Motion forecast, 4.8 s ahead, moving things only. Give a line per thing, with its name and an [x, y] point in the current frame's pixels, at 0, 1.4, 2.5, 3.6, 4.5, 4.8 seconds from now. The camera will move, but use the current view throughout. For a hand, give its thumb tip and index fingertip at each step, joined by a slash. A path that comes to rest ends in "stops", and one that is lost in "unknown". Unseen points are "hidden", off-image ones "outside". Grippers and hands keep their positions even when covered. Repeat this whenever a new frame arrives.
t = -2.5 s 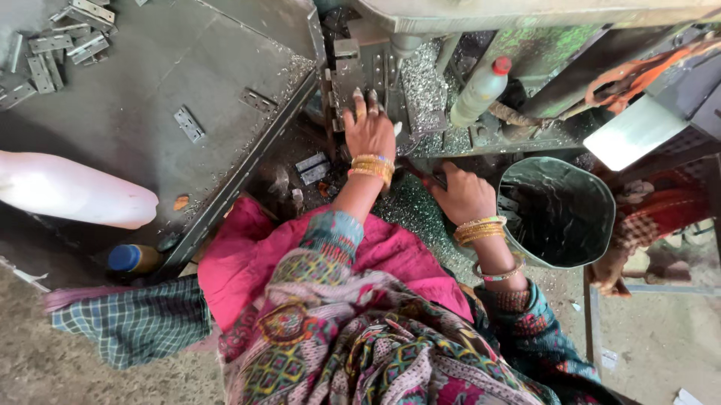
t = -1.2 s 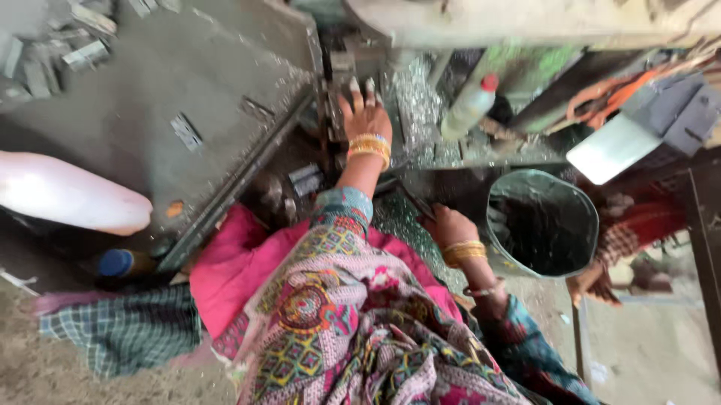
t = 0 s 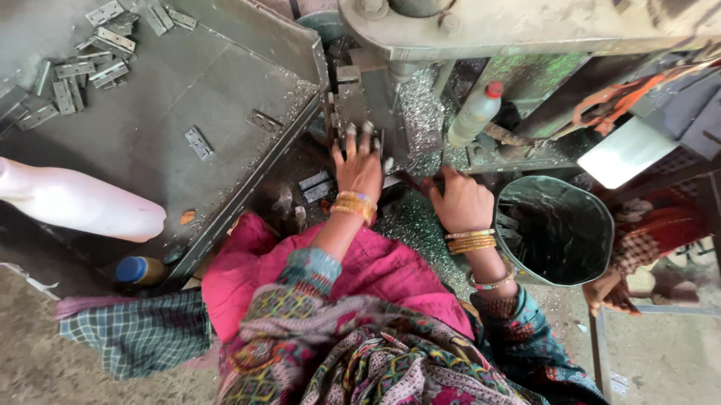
bent metal lever handle: [415, 183] [422, 212] [422, 198] [448, 213] [414, 194] [423, 210]
steel hinge: [373, 142] [360, 86] hidden hidden hidden hidden
steel hinge: [266, 121] [266, 121] [281, 114] [438, 167] [372, 120] [375, 116]
left hand: [386, 152]/[379, 139] [376, 103]/[375, 85] [284, 125]/[271, 116] [426, 166]/[425, 158] [388, 132]/[375, 118] [383, 131]/[380, 120]
right hand: [425, 181]/[444, 178] [419, 224]/[431, 217] [434, 183]/[441, 181] [451, 183]/[446, 165] [428, 202]/[442, 187] [428, 222]/[442, 217]

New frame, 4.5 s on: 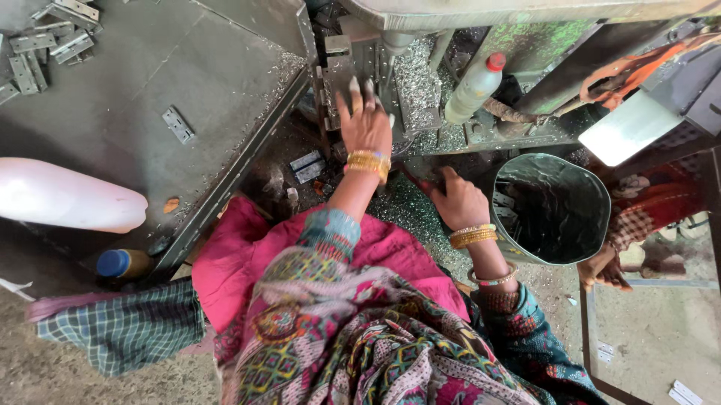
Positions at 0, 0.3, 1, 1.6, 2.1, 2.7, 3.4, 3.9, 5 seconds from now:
bent metal lever handle: [415, 178] [422, 194] [421, 193] [420, 179] [421, 175] [418, 185] [417, 192] [414, 198] [413, 174]
steel hinge: [373, 99] [376, 94] [370, 87] [378, 119] [379, 107] [373, 85] [374, 78] [364, 87] hidden
steel hinge: [178, 124] [178, 124] [178, 124] [178, 124] [178, 124] [178, 124] [178, 124] [178, 124] [200, 108]
left hand: [388, 112]/[375, 96] [383, 110]/[379, 99] [375, 106]/[377, 97] [395, 147]/[383, 120] [388, 113]/[382, 110] [378, 106]/[375, 95] [378, 94]/[374, 81] [371, 102]/[373, 80] [217, 122]/[205, 104]
right hand: [429, 186]/[443, 170] [427, 206]/[442, 201] [424, 212]/[438, 211] [429, 200]/[446, 192] [430, 193]/[443, 182] [422, 209]/[434, 206] [420, 210]/[430, 208] [412, 215]/[424, 209] [429, 168]/[440, 166]

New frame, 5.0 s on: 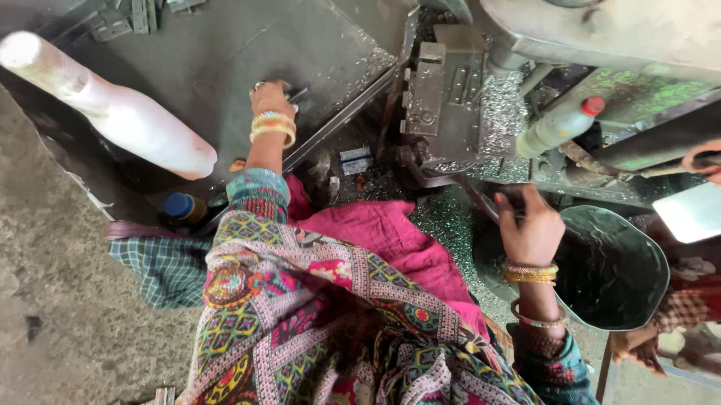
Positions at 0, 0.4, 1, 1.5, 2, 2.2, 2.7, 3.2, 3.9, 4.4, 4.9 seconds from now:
bent metal lever handle: [479, 198] [489, 202] [513, 234] [491, 201] [476, 216] [475, 211] [471, 221] [475, 221] [489, 204] [493, 197] [481, 194]
steel hinge: [293, 97] [476, 147] [539, 190] [495, 136] [483, 113] [481, 120] [474, 101] [481, 93] [484, 124] [486, 135] [475, 126]
left hand: [294, 112]/[288, 93] [455, 156]/[444, 142] [497, 177]/[496, 168] [462, 143]/[458, 128] [456, 125]/[455, 109] [459, 135]/[455, 121] [455, 117]/[453, 103] [457, 108]/[462, 88] [471, 148]/[453, 123] [471, 139]/[472, 129] [464, 144]/[453, 123]
right hand: [499, 196]/[510, 196] [500, 204]/[520, 192] [515, 198]/[515, 178] [495, 220]/[511, 212] [471, 236]/[486, 238] [476, 237]/[487, 240] [472, 237]/[484, 239] [469, 233]/[481, 238] [496, 212]/[515, 205] [501, 192]/[519, 191] [493, 199]/[513, 193]

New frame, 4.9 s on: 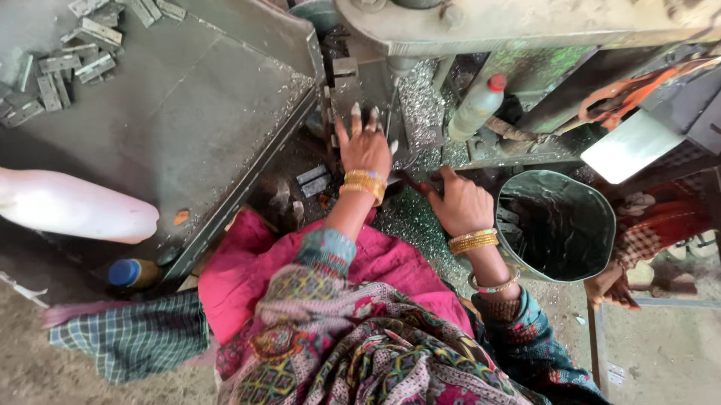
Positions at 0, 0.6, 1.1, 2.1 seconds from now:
bent metal lever handle: [412, 182] [417, 199] [414, 203] [439, 199]
steel hinge: [379, 121] [373, 114] [370, 98] [350, 82]
left hand: [393, 139]/[379, 121] [377, 129]/[370, 123] [373, 121]/[369, 110] [369, 106]/[359, 85]
right hand: [426, 185]/[443, 175] [425, 218]/[440, 216] [419, 222]/[431, 219] [456, 218]/[471, 210]

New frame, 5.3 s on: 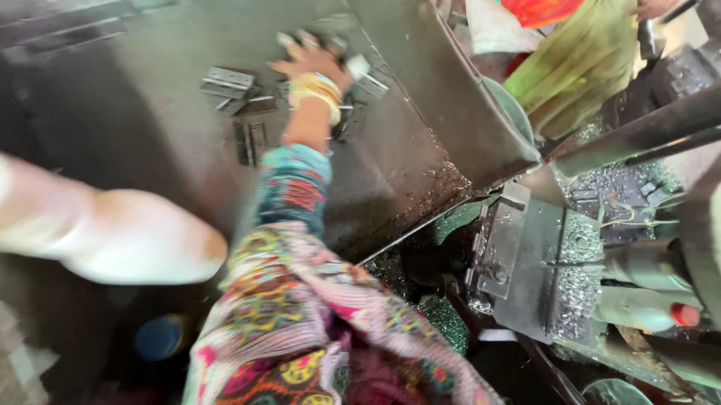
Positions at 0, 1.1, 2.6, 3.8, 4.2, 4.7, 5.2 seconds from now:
bent metal lever handle: [552, 371] [579, 404] [550, 337] [535, 327] [513, 312] [495, 317] [481, 333]
pile of steel hinges: [295, 90] [299, 183] [317, 151] stops
steel hinge: hidden hidden [465, 299] [492, 274] [497, 257] [488, 236] [498, 232]
left hand: [353, 63]/[327, 42] [345, 56]/[341, 57] [472, 315]/[464, 296] [500, 280]/[498, 260] [496, 268]/[493, 255] [494, 248]/[486, 233] [499, 248]/[488, 237]

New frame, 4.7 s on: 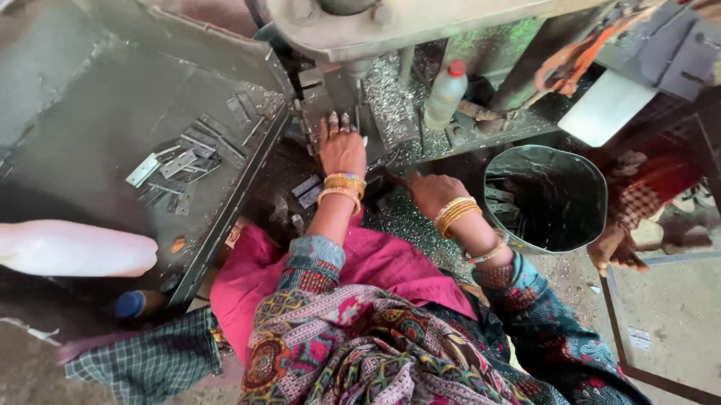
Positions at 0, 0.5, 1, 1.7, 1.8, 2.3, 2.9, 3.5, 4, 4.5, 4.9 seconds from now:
bent metal lever handle: [397, 179] [411, 196] [411, 185] [408, 200] [412, 196] [412, 184] [402, 184] [401, 191] [404, 196] [402, 205] [403, 208]
steel hinge: [351, 120] [353, 112] [351, 96] [343, 95] [349, 102] [356, 106] [349, 122] [343, 109] [337, 103] [334, 105] [329, 101]
left hand: [361, 127]/[351, 119] [360, 125]/[352, 121] [352, 115]/[348, 113] [351, 115]/[350, 103] [350, 116]/[350, 105] [374, 126]/[356, 109] [360, 131]/[354, 123] [347, 125]/[344, 116] [347, 125]/[343, 110] [341, 117]/[339, 100] [343, 111]/[338, 97]
right hand: [417, 185]/[421, 180] [417, 211]/[431, 209] [419, 208]/[433, 207] [415, 217]/[429, 215] [417, 214]/[430, 211] [421, 195]/[435, 187] [405, 197]/[421, 181] [406, 206]/[422, 201] [408, 211]/[423, 212] [407, 216]/[420, 215] [406, 223]/[417, 219]

